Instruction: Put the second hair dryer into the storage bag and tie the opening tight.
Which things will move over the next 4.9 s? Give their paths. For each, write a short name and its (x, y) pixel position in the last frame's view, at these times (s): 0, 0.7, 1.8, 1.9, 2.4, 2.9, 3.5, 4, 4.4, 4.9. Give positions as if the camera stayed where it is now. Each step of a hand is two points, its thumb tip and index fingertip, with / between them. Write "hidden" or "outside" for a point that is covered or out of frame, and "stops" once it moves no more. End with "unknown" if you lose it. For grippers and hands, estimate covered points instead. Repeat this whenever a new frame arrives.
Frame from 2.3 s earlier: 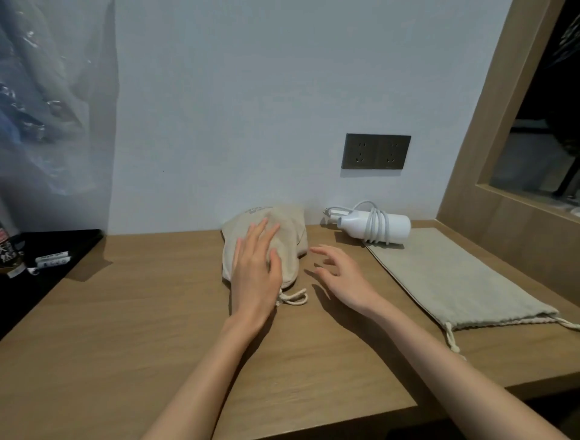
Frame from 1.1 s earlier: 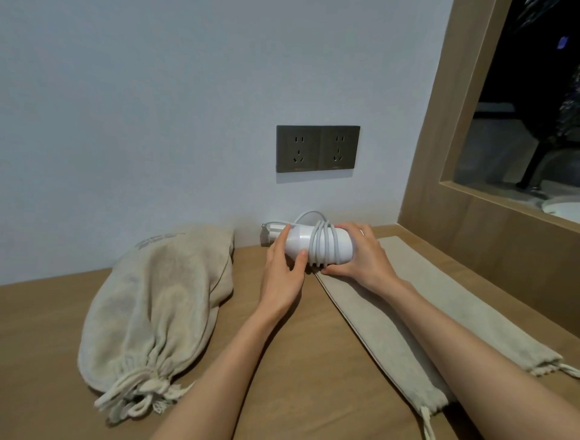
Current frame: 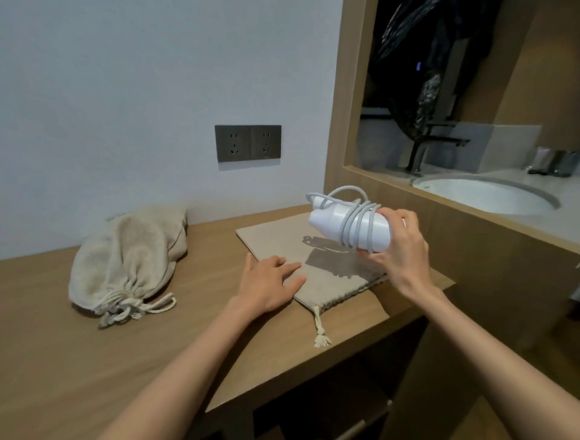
white hair dryer with wrapped cord: (349, 224) (369, 251) (379, 252) stops
beige drawstring hair dryer bag: (304, 257) (263, 266) (248, 286) (262, 281) (142, 326) (184, 342) (166, 353) (147, 373) (144, 387) (144, 387)
stuffed, tied beige drawstring bag: (129, 259) (129, 259) (129, 259) (129, 259) (129, 259) (129, 259) (129, 259) (129, 259) (129, 259) (140, 245)
left hand: (303, 271)/(300, 259) (231, 281)/(240, 269) (208, 300)/(219, 291) (194, 277)/(201, 282) (56, 201)/(63, 211) (137, 301)/(145, 294) (70, 344)/(43, 309) (25, 340)/(4, 331) (81, 286)/(68, 258) (134, 269)/(111, 233)
right hand: (359, 251)/(377, 212) (374, 274)/(396, 241) (287, 261)/(271, 252) (303, 225)/(288, 217) (246, 207)/(242, 202) (249, 269)/(251, 246) (204, 322)/(195, 304) (187, 341)/(176, 318) (158, 298)/(148, 276) (181, 274)/(169, 273)

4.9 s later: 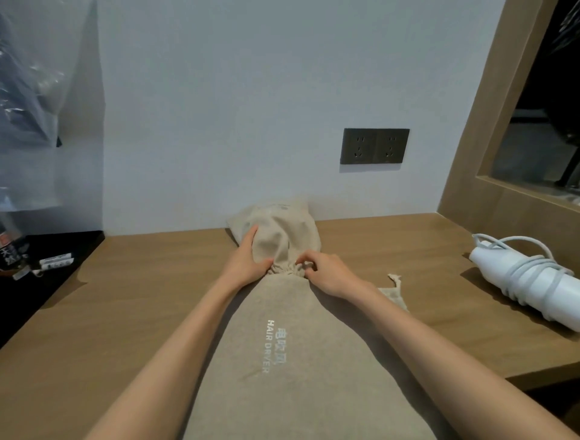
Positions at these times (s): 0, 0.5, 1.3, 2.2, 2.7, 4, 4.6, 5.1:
white hair dryer with wrapped cord: (533, 283) (533, 283) (533, 283) (533, 283) (533, 283) (522, 283) (446, 305) (396, 307)
beige drawstring hair dryer bag: (304, 363) (304, 363) (304, 363) (309, 314) (299, 294) (292, 286) (286, 293) (269, 293)
stuffed, tied beige drawstring bag: (278, 236) (375, 234) (413, 237) stops
left hand: (273, 257)/(255, 222) (378, 256)/(359, 220) (370, 266)/(368, 256) (298, 284)/(313, 272) (311, 272)/(315, 259) (391, 303)/(383, 272) (353, 298)/(347, 302) (341, 267)/(342, 270)
right hand: (309, 268)/(297, 265) (410, 256)/(399, 260) (404, 261)/(397, 266) (354, 305)/(346, 300) (385, 274)/(372, 266) (517, 315)/(542, 267) (462, 352)/(468, 287) (420, 348)/(405, 288)

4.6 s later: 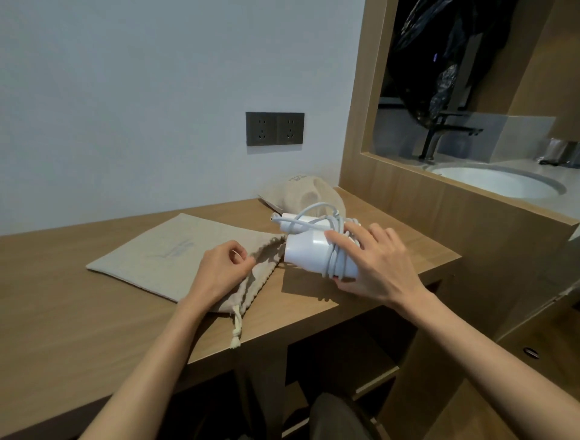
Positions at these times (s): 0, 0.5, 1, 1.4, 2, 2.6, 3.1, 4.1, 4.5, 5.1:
white hair dryer with wrapped cord: (324, 249) (285, 257) (259, 256) (258, 261) (247, 252) (237, 250) (240, 252) (234, 254) (228, 241) (227, 237)
beige drawstring hair dryer bag: (190, 259) (169, 257) (163, 255) (163, 257) (159, 255) (153, 250) (156, 249) (166, 248) (221, 219) (236, 222)
left hand: (254, 256)/(250, 260) (237, 228)/(238, 231) (232, 224)/(231, 218) (237, 229)/(237, 226) (226, 226)/(224, 218) (218, 221)/(220, 212) (226, 226)/(228, 221) (249, 264)/(234, 238) (237, 247)/(227, 225) (222, 242)/(194, 221)
right hand: (336, 281)/(333, 231) (305, 284)/(289, 239) (274, 279)/(252, 240) (266, 289)/(260, 235) (244, 276)/(264, 232) (229, 284)/(249, 234) (235, 279)/(248, 232) (265, 229)/(258, 233) (273, 237)/(268, 239) (283, 231)/(280, 234)

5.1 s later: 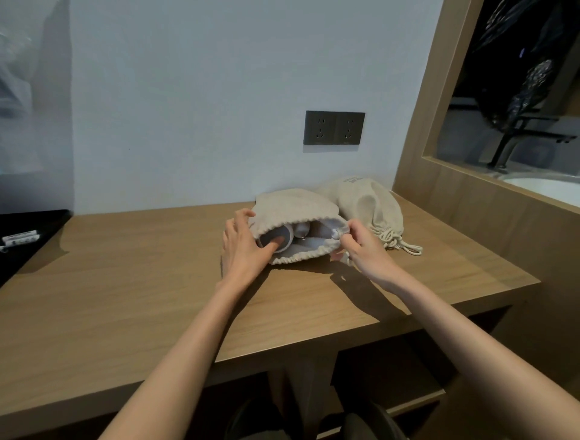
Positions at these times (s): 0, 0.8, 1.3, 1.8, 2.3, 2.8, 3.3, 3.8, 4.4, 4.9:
beige drawstring hair dryer bag: (295, 220) (299, 182) (279, 183) (288, 194) (297, 241) (292, 239) (286, 219) stops
left hand: (278, 239)/(253, 216) (223, 143)/(223, 128) (219, 112)/(215, 97) (227, 174)/(244, 157) (262, 259)/(259, 271) (274, 265)/(274, 272) (262, 251)/(271, 247) (245, 261)/(245, 244) (243, 272)/(244, 254) (246, 268)/(241, 260)
right hand: (341, 234)/(337, 236) (373, 109)/(362, 110) (354, 99)/(345, 97) (352, 167)/(343, 165) (356, 250)/(361, 264) (317, 274)/(287, 241) (316, 250)/(295, 230) (266, 262)/(264, 251) (242, 259)/(244, 251) (243, 257)/(245, 250)

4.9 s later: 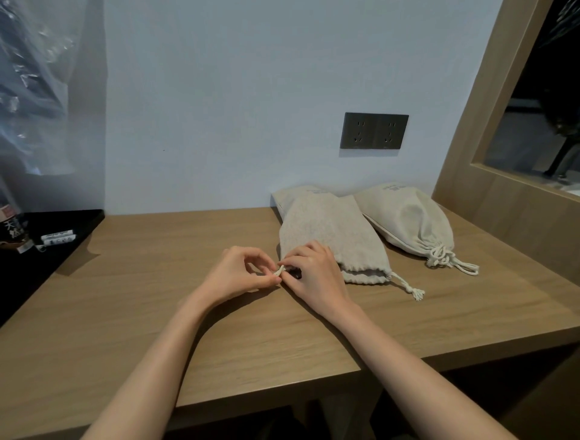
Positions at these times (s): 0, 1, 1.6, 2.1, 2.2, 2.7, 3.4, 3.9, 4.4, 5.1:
left hand: (283, 282)/(279, 273) (281, 272)/(278, 253) (396, 267)/(415, 254) (399, 271)/(394, 269) (388, 273)/(388, 271) (356, 274)/(362, 265) (327, 269)/(309, 277) (294, 257)/(278, 261) (299, 257)/(283, 264) (319, 231)/(306, 254)
right hand: (279, 269)/(281, 261) (338, 274)/(339, 250) (412, 277)/(413, 279) (419, 271)/(423, 277) (428, 269)/(432, 273) (446, 270)/(447, 271) (367, 273)/(371, 271) (398, 259)/(404, 279) (380, 265)/(390, 265) (362, 260)/(365, 257)

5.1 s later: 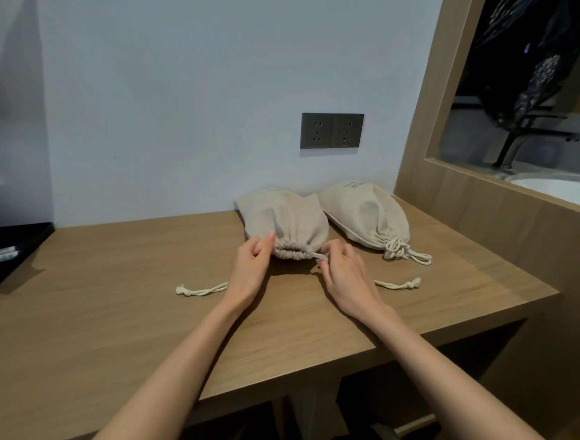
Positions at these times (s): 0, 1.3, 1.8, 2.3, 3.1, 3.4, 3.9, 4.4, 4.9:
beige drawstring hair dryer bag: (285, 221) (285, 231) (285, 233) (284, 232) (286, 234) (285, 229) (285, 221) (291, 227) (289, 228)
left hand: (273, 232)/(260, 255) (259, 230)/(245, 252) (260, 236)/(245, 256) (259, 251)/(246, 279) (243, 276)/(256, 262) (266, 242)/(277, 238) (298, 234)/(306, 240) (290, 239)/(288, 253) (291, 256)/(284, 265)
right hand: (318, 257)/(322, 255) (331, 254)/(341, 257) (332, 256)/(339, 260) (329, 253)/(337, 251) (321, 255)/(315, 270) (321, 238)/(310, 238) (285, 258)/(277, 276) (293, 267)/(283, 275) (321, 255)/(311, 258)

